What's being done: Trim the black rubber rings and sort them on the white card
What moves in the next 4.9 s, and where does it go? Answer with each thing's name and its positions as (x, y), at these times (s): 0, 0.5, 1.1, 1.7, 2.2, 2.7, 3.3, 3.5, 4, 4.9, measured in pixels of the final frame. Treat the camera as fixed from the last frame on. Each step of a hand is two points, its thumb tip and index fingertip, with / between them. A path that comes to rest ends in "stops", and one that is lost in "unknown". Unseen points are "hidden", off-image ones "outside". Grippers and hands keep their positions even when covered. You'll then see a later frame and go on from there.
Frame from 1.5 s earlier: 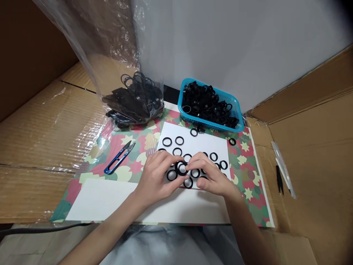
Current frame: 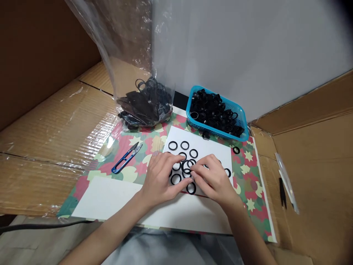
black rubber ring: (188, 168) (186, 168) (186, 169) (209, 151) (204, 153) stops
black rubber ring: (236, 150) (236, 150) (236, 150) (236, 150) (238, 150) (232, 153) (228, 160) (226, 161) (226, 162) (226, 164)
black rubber ring: (206, 135) (206, 135) (206, 135) (206, 135) (206, 135) (206, 135) (206, 135) (206, 135) (205, 135) (193, 165)
left hand: (188, 177)/(184, 161) (186, 174)/(182, 162) (186, 175)/(183, 163) (184, 172)/(182, 159) (183, 172)/(182, 162) (182, 171)/(182, 164) (183, 170)/(183, 164) (183, 171)/(183, 165) (181, 173)/(180, 167) (183, 168)/(180, 169)
right hand: (194, 173)/(189, 176) (201, 173)/(194, 169) (204, 173)/(193, 169) (215, 152)/(214, 153) (239, 148)/(236, 149) (237, 154)/(234, 158) (231, 162)/(229, 165) (231, 163)/(229, 166) (204, 137)/(206, 137) (201, 162)/(199, 170)

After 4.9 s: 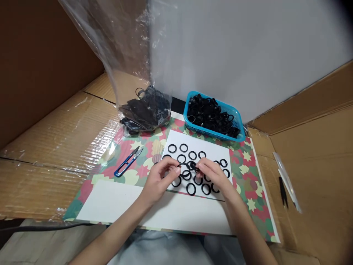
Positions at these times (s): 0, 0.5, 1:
black rubber ring: (192, 166) (213, 153) (214, 153)
right hand: (200, 163)/(198, 171) (212, 157)/(211, 158) (215, 162)/(213, 167)

